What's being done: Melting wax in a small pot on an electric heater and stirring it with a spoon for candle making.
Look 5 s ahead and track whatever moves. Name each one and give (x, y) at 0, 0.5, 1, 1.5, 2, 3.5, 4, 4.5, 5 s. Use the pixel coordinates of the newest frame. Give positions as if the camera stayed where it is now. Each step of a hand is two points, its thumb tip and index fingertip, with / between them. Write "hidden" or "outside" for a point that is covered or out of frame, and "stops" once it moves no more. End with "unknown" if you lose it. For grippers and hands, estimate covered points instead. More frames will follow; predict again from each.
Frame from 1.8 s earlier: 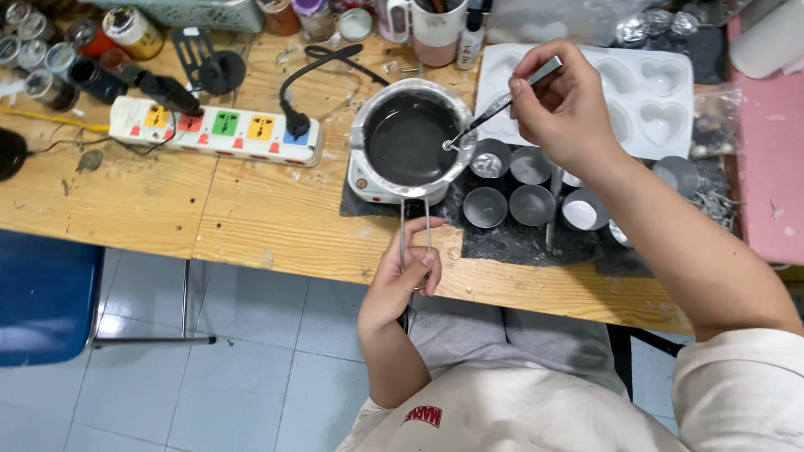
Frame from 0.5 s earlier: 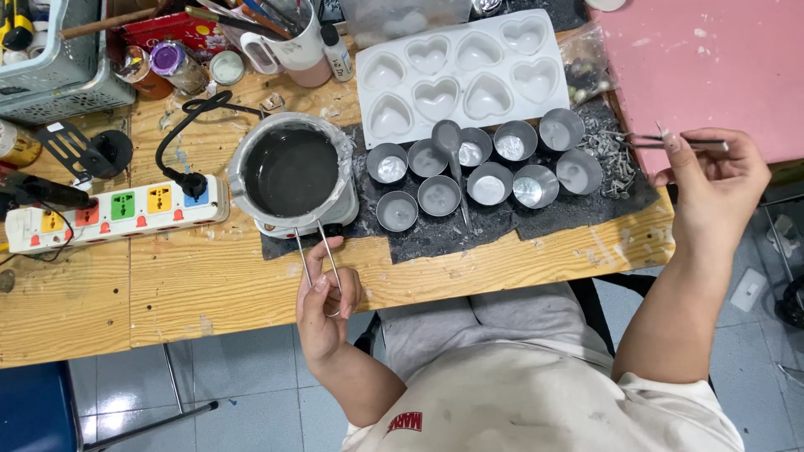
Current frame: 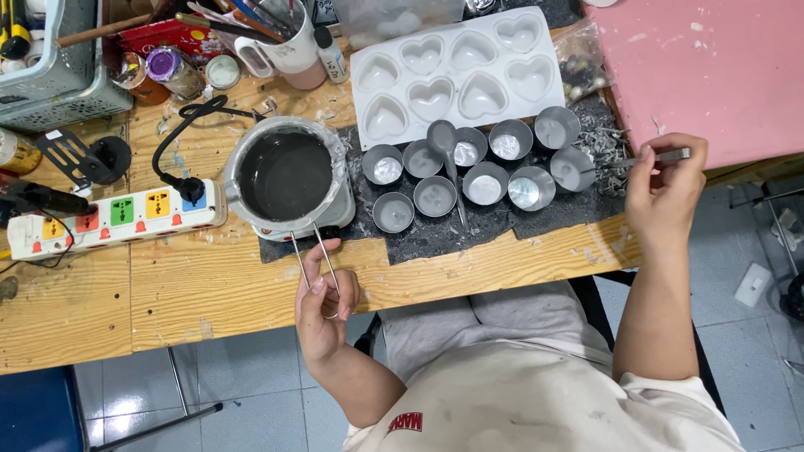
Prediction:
metal tweezers: (634, 162) (649, 134) (346, 89) hidden hidden (295, 142) (308, 142) (316, 146) (338, 134)
small metal tealight cup: (572, 168) (556, 147) (311, 150) (289, 166) (288, 179) (306, 168) (313, 163) (314, 160) (305, 153)
right hand: (639, 150)/(654, 151) (667, 127)/(687, 119) (336, 74)/(340, 53) (330, 186)/(303, 188) (318, 192)/(293, 188) (284, 158)/(293, 142) (296, 138)/(298, 121) (309, 163)/(311, 149) (344, 134)/(333, 124)

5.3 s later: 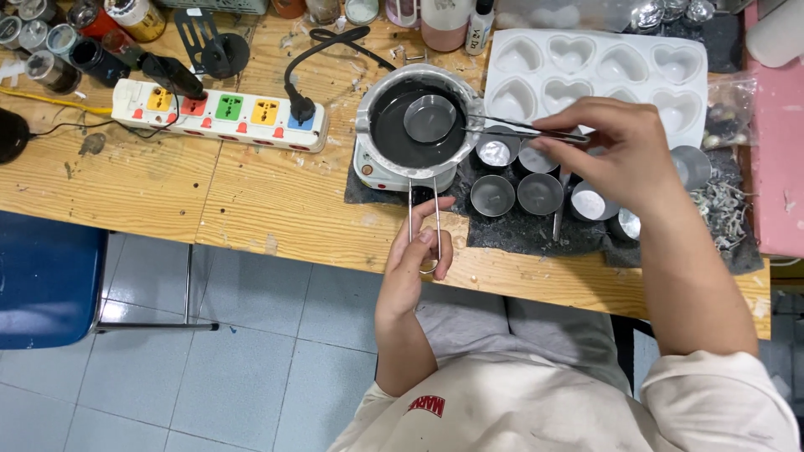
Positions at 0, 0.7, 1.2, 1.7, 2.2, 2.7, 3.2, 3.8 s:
metal tweezers: (528, 131) (557, 156) (562, 168) (619, 171) (678, 146) (652, 116) (550, 96) (495, 108)
steel melting pot with wire handle: (420, 121) (425, 117) (420, 111) (412, 96) (425, 89) (434, 80) (437, 99) (439, 107)
left hand: (429, 227)/(450, 202) (423, 234)/(447, 215) (425, 232)/(449, 213) (419, 214)/(441, 209) (448, 204)/(465, 195) (476, 203)/(480, 193) (465, 194)/(474, 209) (472, 197)/(481, 214)
right hand: (541, 142)/(540, 124) (588, 158)/(577, 150) (567, 179)/(574, 166) (629, 180)/(634, 166) (692, 156)/(691, 144) (657, 123)/(658, 111) (551, 104)/(552, 88) (485, 110)/(490, 97)

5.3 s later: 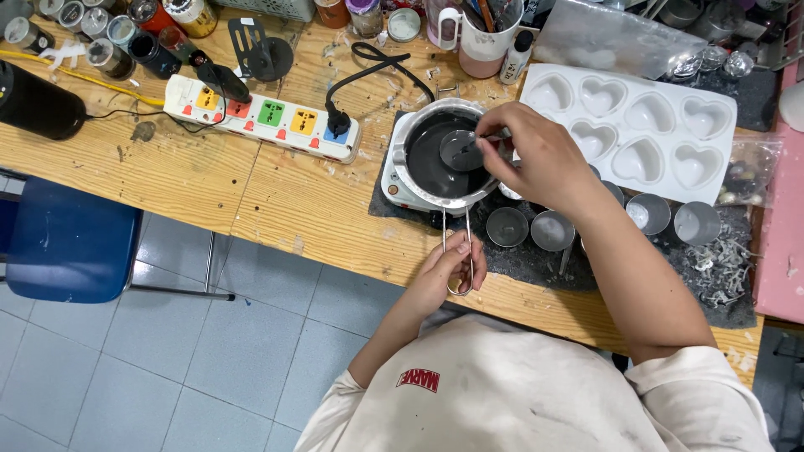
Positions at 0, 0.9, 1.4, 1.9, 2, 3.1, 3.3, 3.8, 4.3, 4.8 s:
metal tweezers: (487, 141) (485, 137) (488, 169) (496, 178) (495, 177) (491, 150) (483, 147) (470, 149) (485, 159) (466, 142)
small metal tealight cup: (461, 151) (461, 147) (456, 154) (461, 169) (461, 171) (461, 149) (457, 149) (453, 153) (450, 156) (446, 152)
right hand: (479, 148)/(485, 131) (475, 146)/(477, 130) (479, 172)/(478, 161) (486, 184)/(484, 173) (486, 184)/(483, 173) (491, 160)/(499, 137) (478, 155)/(488, 141) (468, 162)/(463, 139) (481, 166)/(478, 155) (458, 149)/(460, 135)

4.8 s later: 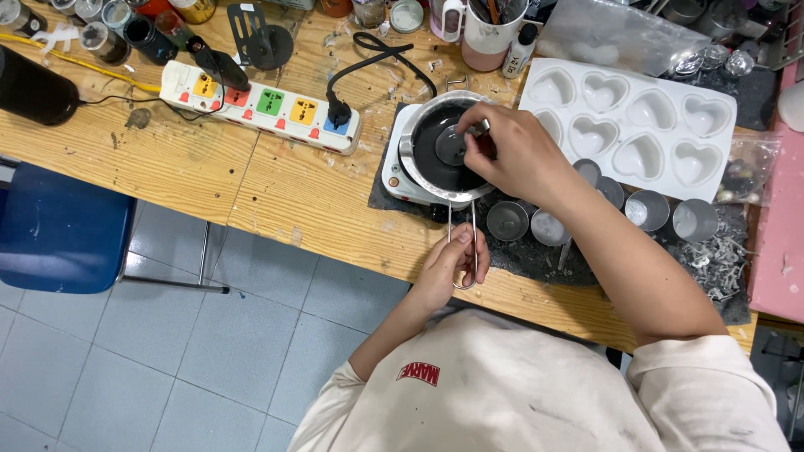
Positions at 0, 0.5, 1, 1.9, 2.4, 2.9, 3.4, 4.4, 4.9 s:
metal tweezers: (475, 136) (481, 143) (492, 134) (492, 136) (504, 158) (472, 142) (459, 143) (510, 156) (512, 153)
small metal tealight cup: (455, 146) (461, 151) (466, 152) (462, 159) (458, 162) (456, 164) (454, 160) (467, 163) (465, 164)
right hand: (467, 144)/(469, 128) (474, 151)/(469, 138) (485, 138)/(488, 118) (485, 138)/(484, 125) (496, 159)/(497, 149) (458, 148)/(461, 131) (452, 150)/(447, 130) (510, 158)/(505, 142) (511, 154)/(518, 137)

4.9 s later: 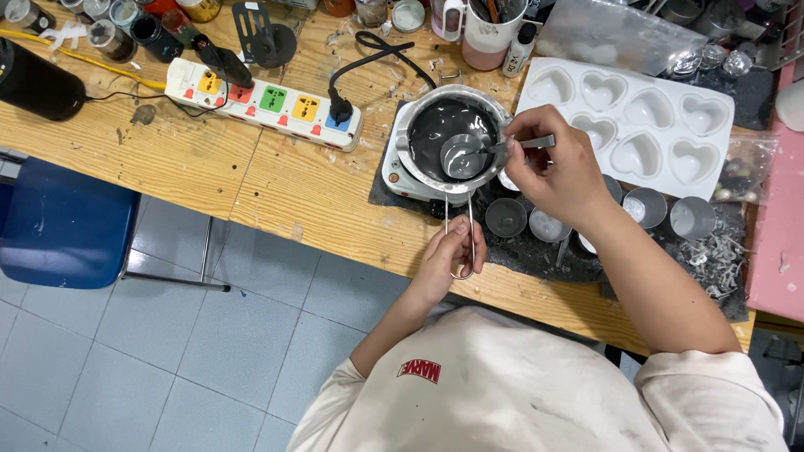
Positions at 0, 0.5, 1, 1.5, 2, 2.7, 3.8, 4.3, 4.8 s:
metal tweezers: (509, 146) (509, 155) (498, 152) (493, 147) (504, 145) (488, 178) (500, 171) (502, 153) (481, 134)
small metal tealight cup: (462, 157) (461, 151) (457, 146) (461, 140) (465, 133) (449, 161) (454, 155) (455, 153) (457, 130)
right hand: (508, 147)/(515, 130) (510, 163)/(508, 151) (502, 156)/(505, 144) (494, 153)/(494, 138) (514, 150)/(518, 145) (491, 186)/(496, 180) (496, 175)/(501, 163) (496, 160)/(504, 140) (479, 139)/(487, 125)

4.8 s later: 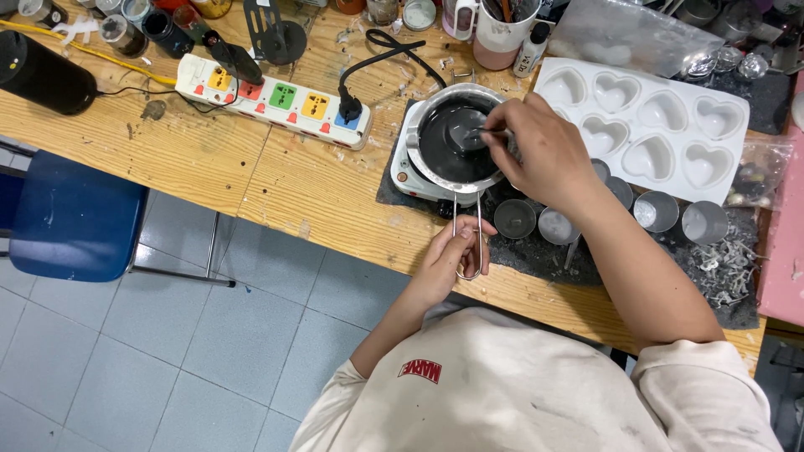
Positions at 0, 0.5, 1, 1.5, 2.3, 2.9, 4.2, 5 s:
metal tweezers: (490, 134) (529, 157) (690, 199) (779, 254) (732, 255) stops
small metal tealight cup: (466, 131) (485, 155) (496, 153) (496, 153) (496, 153) (496, 153) (484, 155) (460, 161)
grey spoon: (574, 246) (574, 246) (574, 246) (574, 246) (574, 246) (592, 205) (510, 153) (512, 154)
right hand: (487, 139)/(496, 126) (534, 169)/(534, 156) (692, 211)/(699, 199) (772, 266)/(782, 277) (577, 274)/(586, 259) (593, 263)/(605, 255) (535, 175)/(532, 169) (574, 139)/(554, 142)

